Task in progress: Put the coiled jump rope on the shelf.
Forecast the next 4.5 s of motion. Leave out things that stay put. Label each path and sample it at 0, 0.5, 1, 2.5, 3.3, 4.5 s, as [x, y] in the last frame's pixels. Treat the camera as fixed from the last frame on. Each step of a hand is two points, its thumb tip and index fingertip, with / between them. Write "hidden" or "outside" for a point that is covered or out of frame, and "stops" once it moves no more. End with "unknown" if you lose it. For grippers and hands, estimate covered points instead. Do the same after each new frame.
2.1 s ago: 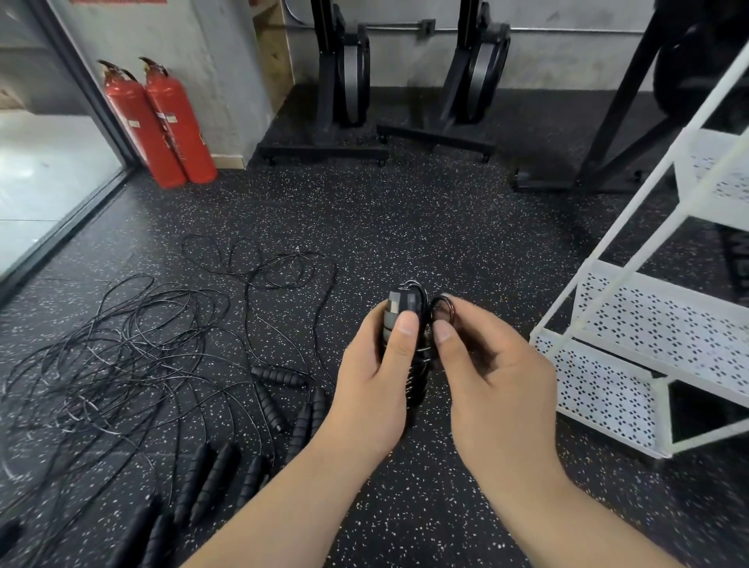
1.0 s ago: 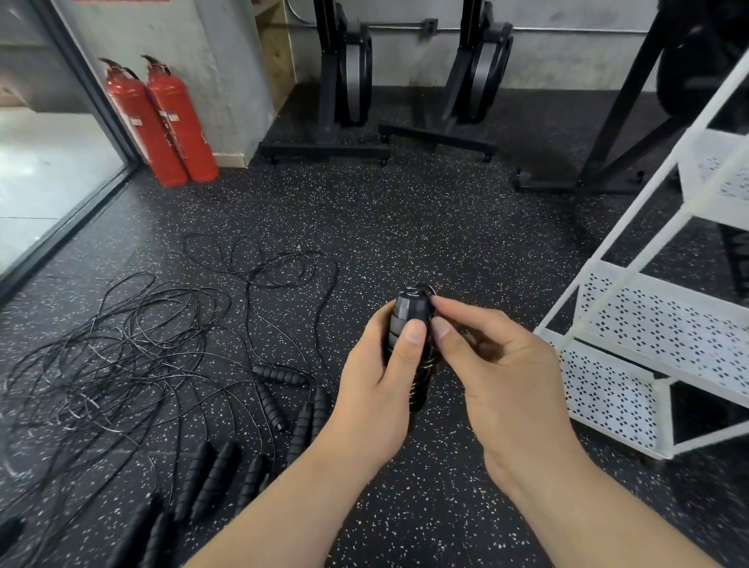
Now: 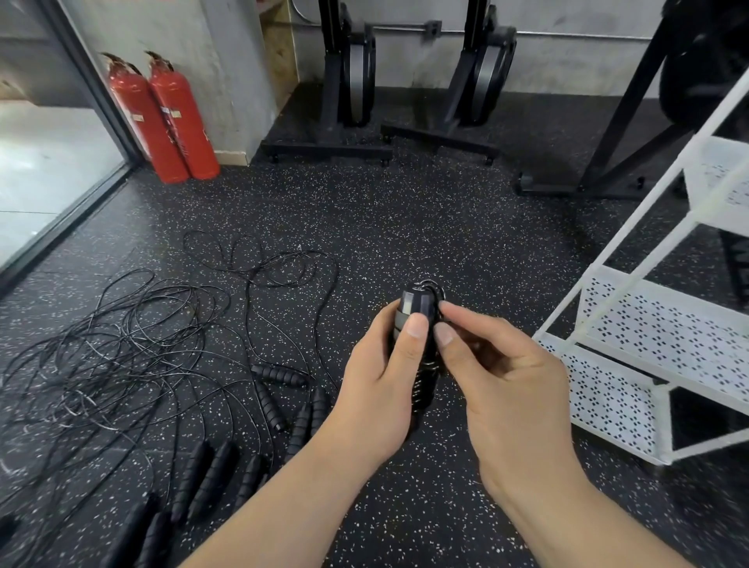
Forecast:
black jump rope, coiled around its handles: [421, 341] [427, 349] [435, 352] [477, 371] outside hidden
left hand: [416, 315]/[428, 303] [421, 326]/[430, 310] [440, 337]/[444, 313] [460, 344]/[485, 316] outside unknown
right hand: [439, 331]/[442, 304] [440, 339]/[447, 304] [450, 331]/[448, 307] [519, 305]/[493, 304] unknown

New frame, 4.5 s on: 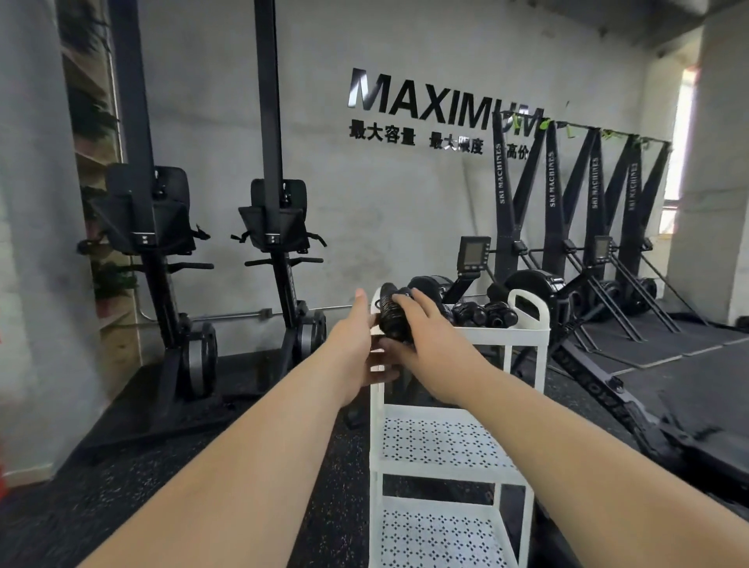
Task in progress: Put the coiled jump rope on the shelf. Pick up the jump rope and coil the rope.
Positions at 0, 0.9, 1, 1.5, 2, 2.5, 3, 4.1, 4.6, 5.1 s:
left hand: [365, 284]/[396, 317] [368, 310]/[377, 338] [366, 310]/[374, 339] [287, 410]/[279, 431] outside outside outside outside outside outside
right hand: [383, 342]/[396, 295] [382, 314]/[399, 302] [385, 310]/[398, 299] [296, 417]/[311, 371] outside outside outside outside outside outside

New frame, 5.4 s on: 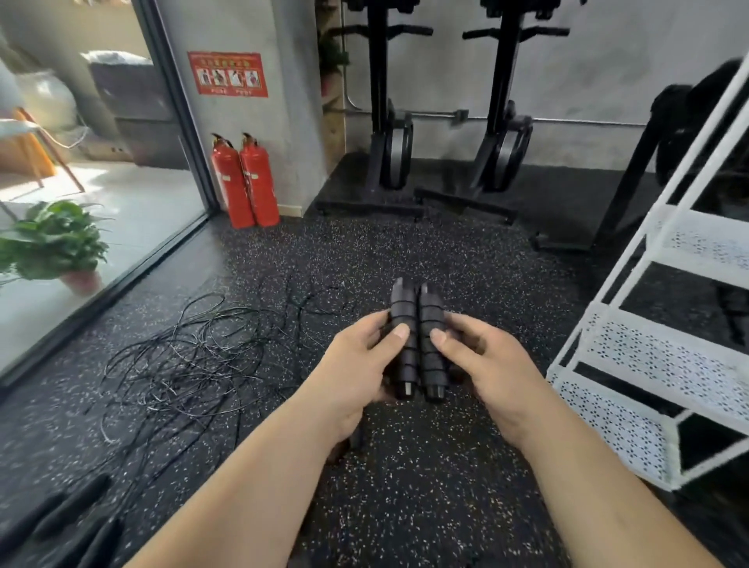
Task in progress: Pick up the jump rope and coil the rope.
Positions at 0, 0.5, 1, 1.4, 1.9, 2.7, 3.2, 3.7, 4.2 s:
black jump rope with ribbed foam handles: [418, 340] [391, 338] [386, 336] [362, 319] [352, 315] [405, 350] [401, 339] [335, 317] [322, 310]
left hand: [402, 326]/[414, 315] [397, 321]/[398, 320] [417, 324]/[398, 322] [376, 292]/[364, 300] [363, 287]/[357, 297] [403, 374]/[395, 335] [404, 353]/[391, 319] [359, 299]/[355, 303] [342, 285]/[338, 290]
right hand: [432, 336]/[430, 314] [400, 338]/[402, 305] [393, 347]/[398, 300] [376, 371]/[385, 337] [376, 353]/[384, 325] [447, 348]/[409, 308] [438, 335]/[429, 337] [450, 306]/[451, 328] [424, 333]/[426, 350]

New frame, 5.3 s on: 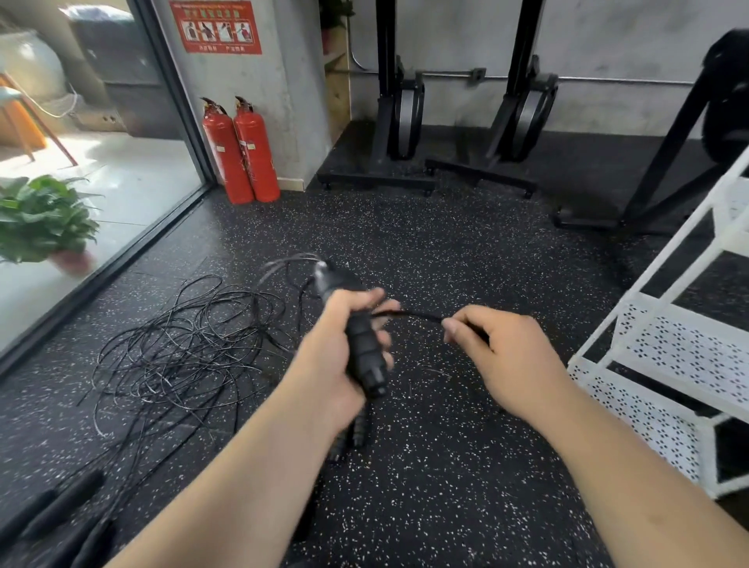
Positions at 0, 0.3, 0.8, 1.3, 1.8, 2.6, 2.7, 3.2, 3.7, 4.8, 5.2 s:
black jump rope with ribbed foam handles: [358, 330] [372, 331] [383, 341] [331, 310] [385, 338] [320, 320] [308, 313] [389, 333] [406, 365] [369, 320] [396, 323]
left hand: [384, 305]/[390, 300] [399, 305]/[401, 300] [406, 311]/[399, 288] [356, 280]/[358, 271] [417, 313]/[418, 302] [337, 284]/[342, 286] [324, 281]/[330, 282] [396, 358]/[391, 312] [404, 389]/[403, 344] [389, 286]/[376, 297] [392, 272]/[410, 300]
right hand: [448, 323]/[450, 343] [434, 337]/[441, 354] [467, 305]/[464, 324] [450, 330]/[452, 347] [435, 339]/[442, 356] [454, 348]/[459, 366] [464, 339]/[473, 363] [546, 284]/[545, 306] [457, 364]/[410, 322] [410, 340]/[395, 336] [405, 337]/[420, 339]

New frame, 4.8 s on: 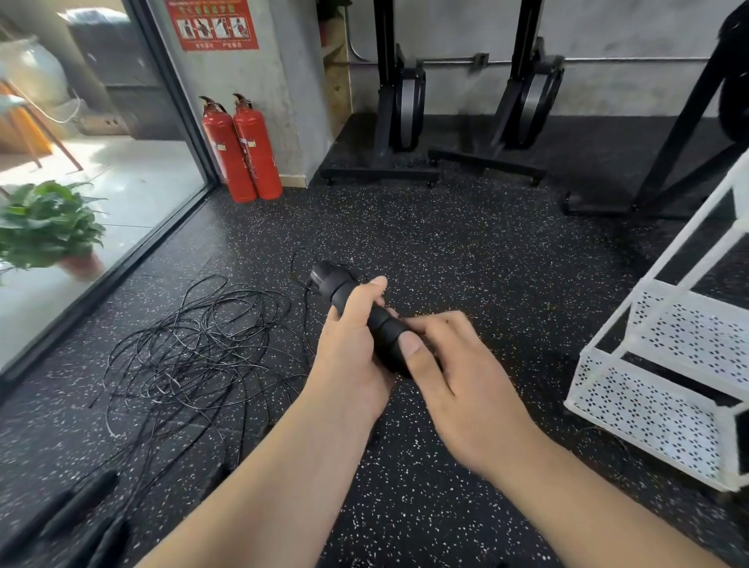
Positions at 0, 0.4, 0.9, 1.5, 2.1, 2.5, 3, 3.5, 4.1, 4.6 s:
black jump rope with ribbed foam handles: [370, 319] [397, 321] [446, 365] [401, 335] [413, 395] [468, 411] [380, 321] [442, 396] [417, 377] [464, 406]
left hand: [390, 282]/[377, 293] [392, 268]/[412, 296] [427, 396]/[441, 302] [393, 353]/[380, 328] [384, 408]/[384, 377] [457, 417]/[453, 390] [377, 334]/[358, 319] [423, 395]/[424, 370] [412, 401]/[395, 399] [443, 408]/[440, 386]
right hand: [412, 339]/[397, 334] [408, 335]/[424, 337] [437, 359]/[453, 370] [459, 319]/[451, 367] [435, 363]/[438, 365] [475, 359]/[479, 373] [406, 376]/[410, 396] [453, 366]/[460, 369] [454, 423]/[479, 424] [462, 359]/[480, 365]

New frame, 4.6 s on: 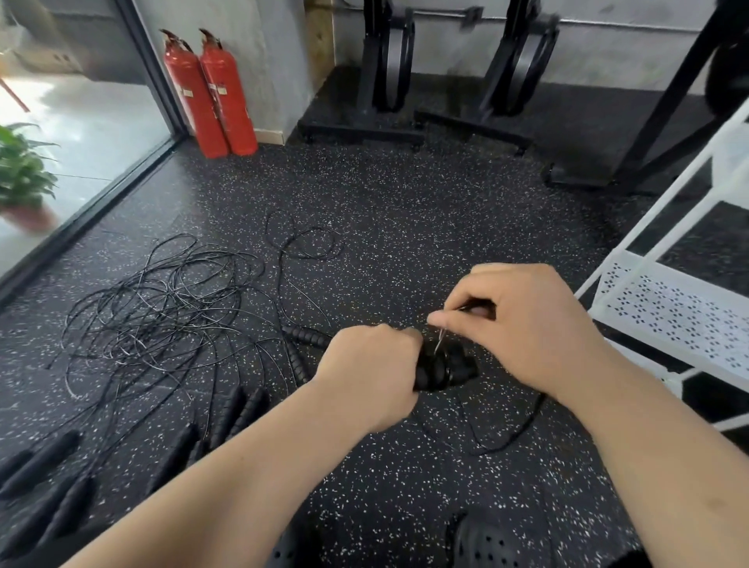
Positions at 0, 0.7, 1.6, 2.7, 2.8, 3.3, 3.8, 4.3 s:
black jump rope with ribbed foam handles: [431, 365] [428, 321] [396, 356] [386, 279] [385, 284] [357, 307] [436, 373] [448, 319]
left hand: [410, 368]/[409, 346] [421, 376]/[425, 319] [376, 371]/[392, 331] [414, 316]/[373, 262] [404, 329]/[369, 269] [352, 342]/[342, 311] [410, 382]/[441, 347] [432, 373]/[424, 299]
right hand: [430, 317]/[448, 324] [446, 320]/[437, 339] [404, 318]/[410, 323] [416, 307]/[412, 326] [405, 328]/[404, 336] [382, 335]/[393, 338] [445, 339]/[454, 338] [442, 289]/[435, 309]

